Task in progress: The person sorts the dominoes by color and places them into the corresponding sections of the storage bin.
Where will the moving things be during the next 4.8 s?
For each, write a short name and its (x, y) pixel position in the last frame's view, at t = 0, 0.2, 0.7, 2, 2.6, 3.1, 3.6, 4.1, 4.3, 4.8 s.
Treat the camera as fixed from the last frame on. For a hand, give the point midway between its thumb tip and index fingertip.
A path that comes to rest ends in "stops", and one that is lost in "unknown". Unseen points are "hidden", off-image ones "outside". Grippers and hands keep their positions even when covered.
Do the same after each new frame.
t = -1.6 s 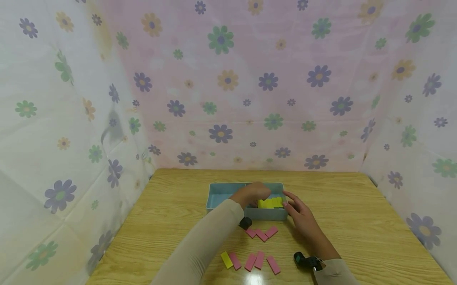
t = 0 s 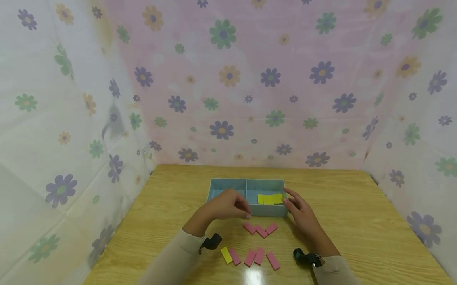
yellow domino: (226, 255) (226, 255) (227, 256) (228, 241) (230, 239) (230, 237) (233, 229) (239, 220) (242, 212) (247, 198)
left hand: (254, 217) (243, 231) (232, 251) (233, 244) (235, 244) (235, 240) (238, 232) (244, 223) (247, 214) (253, 198)

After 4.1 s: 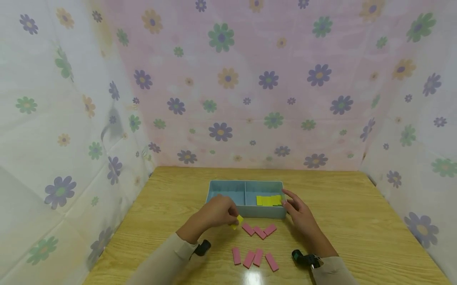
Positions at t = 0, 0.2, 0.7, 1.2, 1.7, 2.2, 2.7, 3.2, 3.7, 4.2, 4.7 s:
yellow domino: (238, 221) (241, 213) (246, 199) (250, 193) (251, 193) (252, 192) (251, 192) (251, 195) (250, 196) (250, 202) (250, 202)
left hand: (243, 224) (246, 215) (251, 199) (255, 193) (256, 193) (256, 193) (256, 193) (256, 193) (256, 193) (256, 193) (263, 180)

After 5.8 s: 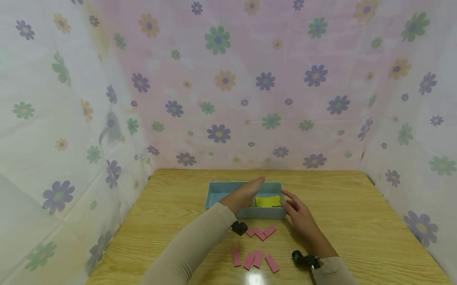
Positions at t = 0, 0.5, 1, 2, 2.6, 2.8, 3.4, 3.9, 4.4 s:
right hand: (286, 197) (286, 197) (287, 197) (287, 196) (287, 196) (287, 196) (287, 196) (292, 199) (285, 227)

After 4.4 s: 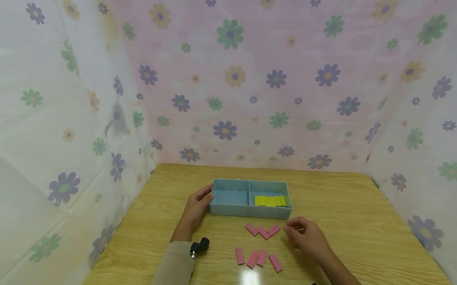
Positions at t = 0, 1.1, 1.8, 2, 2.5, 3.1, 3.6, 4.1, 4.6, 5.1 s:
pink domino: (276, 263) (274, 253) (275, 251) (275, 251) (276, 250) (275, 245) (272, 233) (265, 218) (258, 207) (251, 199)
right hand: (290, 227) (280, 254) (277, 249) (277, 249) (278, 247) (277, 242) (275, 230) (269, 214) (264, 203) (256, 195)

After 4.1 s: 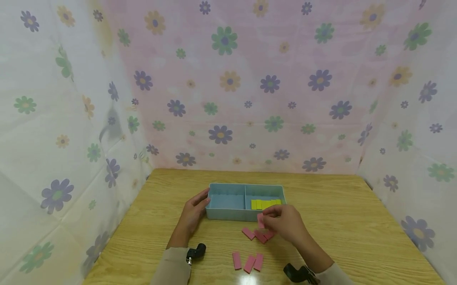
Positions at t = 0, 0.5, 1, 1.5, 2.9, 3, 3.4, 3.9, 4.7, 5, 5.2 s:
pink domino: (261, 221) (254, 210) (247, 203) (237, 196) (217, 199) (217, 199) (216, 202) (215, 203) stops
right hand: (265, 217) (260, 207) (252, 198) (241, 192) (221, 196) (221, 196) (219, 196) (224, 194) (219, 193) (217, 192) (218, 189)

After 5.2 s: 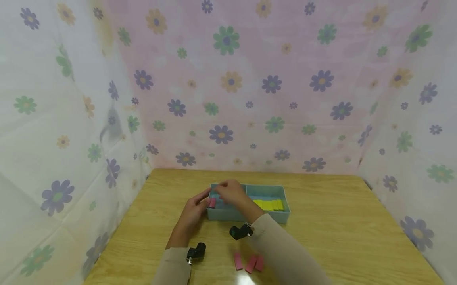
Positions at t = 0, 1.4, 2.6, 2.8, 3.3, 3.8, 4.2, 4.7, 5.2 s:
right hand: (219, 189) (262, 221) (275, 231) (275, 234) (272, 245) (274, 245) (274, 243) (275, 242) (273, 237)

